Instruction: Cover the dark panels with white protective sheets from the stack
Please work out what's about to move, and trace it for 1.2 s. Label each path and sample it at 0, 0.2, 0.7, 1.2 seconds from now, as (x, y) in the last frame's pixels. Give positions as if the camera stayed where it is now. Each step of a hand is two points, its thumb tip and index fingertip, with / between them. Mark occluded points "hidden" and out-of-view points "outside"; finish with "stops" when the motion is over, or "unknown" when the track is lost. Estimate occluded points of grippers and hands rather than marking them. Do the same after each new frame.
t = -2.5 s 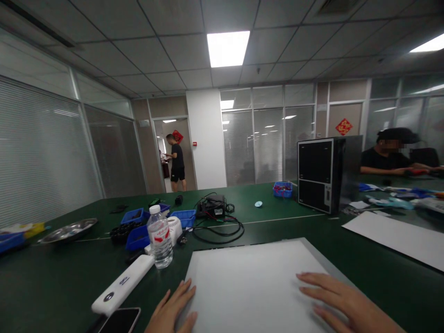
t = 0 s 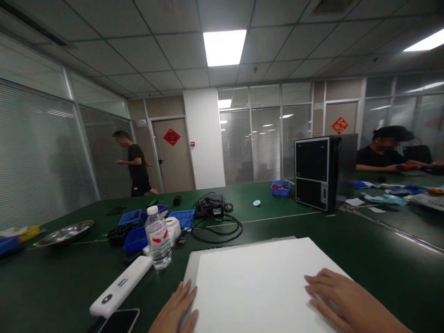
stiff white sheet: (267, 285) (255, 285) (260, 284) (257, 286)
right hand: (314, 302)/(303, 293) (316, 320)/(298, 298) (319, 325)/(296, 290) (317, 293)/(303, 270)

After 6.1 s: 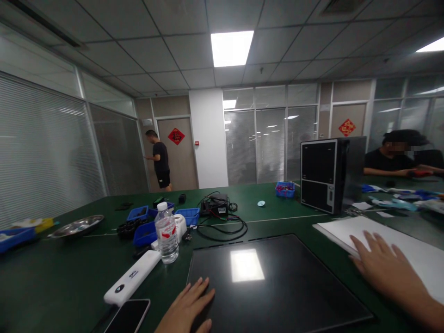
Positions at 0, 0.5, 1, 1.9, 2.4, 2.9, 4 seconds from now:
translucent gray protective sheet: hidden hidden (359, 239) (359, 239) (369, 252) (362, 258) (289, 276)
stiff white sheet: (392, 252) (371, 256) (349, 261) (262, 281) stops
left hand: (208, 321)/(217, 291) (206, 316)/(216, 290) (198, 307)/(203, 283) (190, 308)/(202, 283) (186, 308)/(200, 283) (192, 310)/(203, 286) (197, 298)/(201, 281)

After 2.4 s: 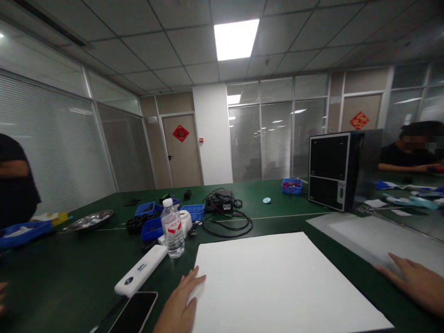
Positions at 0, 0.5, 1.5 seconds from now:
translucent gray protective sheet: (385, 252) (379, 258) (298, 276)
left hand: (192, 302)/(205, 277) (197, 304)/(208, 281) (202, 293)/(206, 276)
right hand: (381, 260)/(389, 255) (360, 262)/(366, 266) (329, 293)/(319, 282)

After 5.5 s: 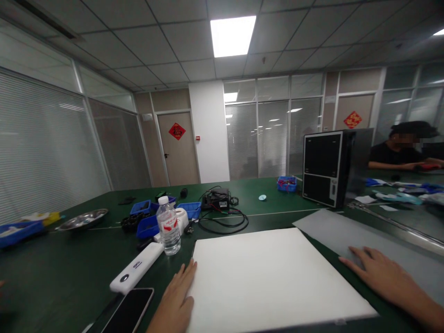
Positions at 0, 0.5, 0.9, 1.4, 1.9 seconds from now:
translucent gray protective sheet: hidden (368, 248) (333, 254) (287, 262) (259, 274)
left hand: (187, 303)/(196, 269) (192, 306)/(202, 273) (195, 297)/(201, 272) (195, 290)/(200, 268) (200, 296)/(201, 269)

